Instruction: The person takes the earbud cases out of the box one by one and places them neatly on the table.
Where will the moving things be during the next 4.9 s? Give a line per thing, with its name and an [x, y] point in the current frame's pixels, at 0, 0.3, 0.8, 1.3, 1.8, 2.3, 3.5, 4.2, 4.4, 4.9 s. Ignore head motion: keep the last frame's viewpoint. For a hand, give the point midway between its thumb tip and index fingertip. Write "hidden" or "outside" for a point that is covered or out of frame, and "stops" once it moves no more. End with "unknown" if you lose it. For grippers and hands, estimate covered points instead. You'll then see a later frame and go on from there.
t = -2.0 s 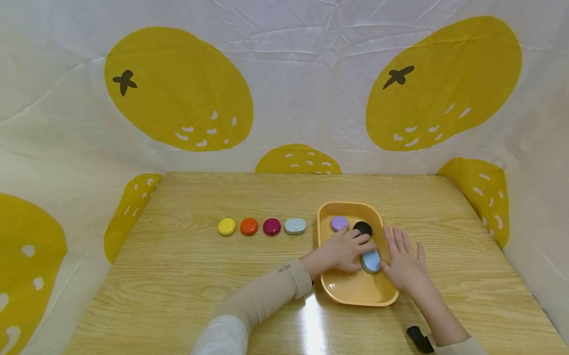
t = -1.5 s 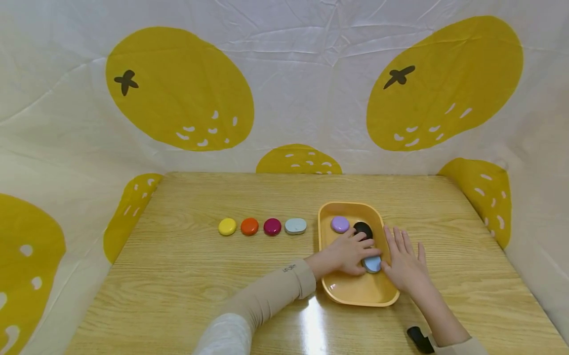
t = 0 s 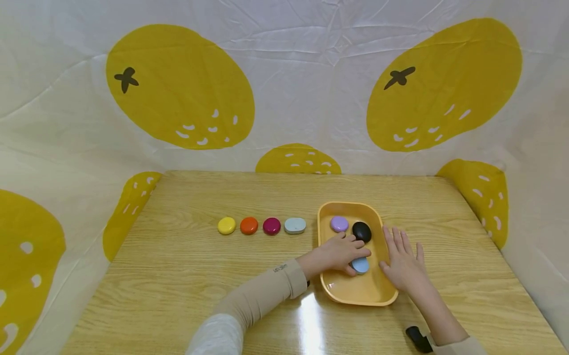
light blue oval earbud case: [359, 262] [358, 258] [337, 232] [306, 234] [299, 248] [298, 251] hidden [298, 251] stops
left hand: [364, 268] [364, 263] [341, 239] [310, 241] [304, 253] [300, 257] [356, 232] [370, 238] stops

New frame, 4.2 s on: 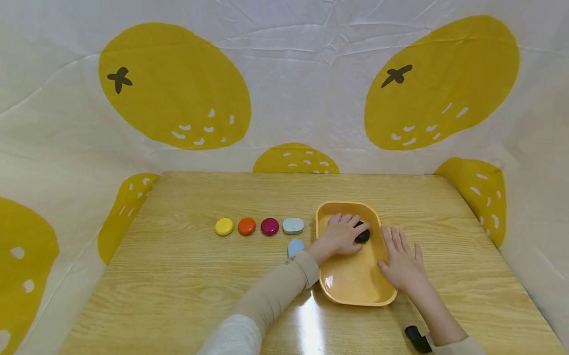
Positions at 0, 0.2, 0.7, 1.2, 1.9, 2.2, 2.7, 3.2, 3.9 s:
black oval earbud case: [361, 233] [361, 233] [361, 232] [359, 238] [344, 226] [312, 228] [277, 246] [272, 250] [272, 251]
left hand: [368, 237] [368, 238] [369, 238] [370, 245] [353, 234] [321, 237] [285, 253] [279, 258] [286, 246]

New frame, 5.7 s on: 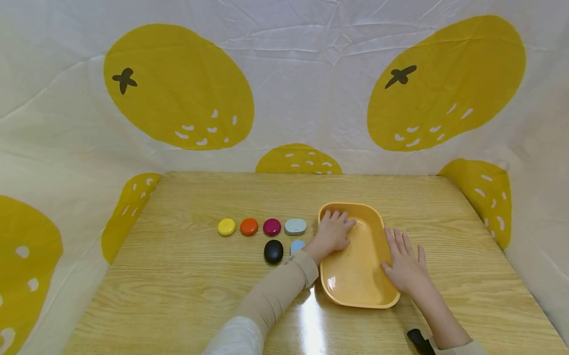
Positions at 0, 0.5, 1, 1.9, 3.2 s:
lavender round earbud case: hidden hidden hidden [301, 219] [252, 252]
left hand: [353, 231] [352, 232] [358, 230] [309, 229] [255, 254]

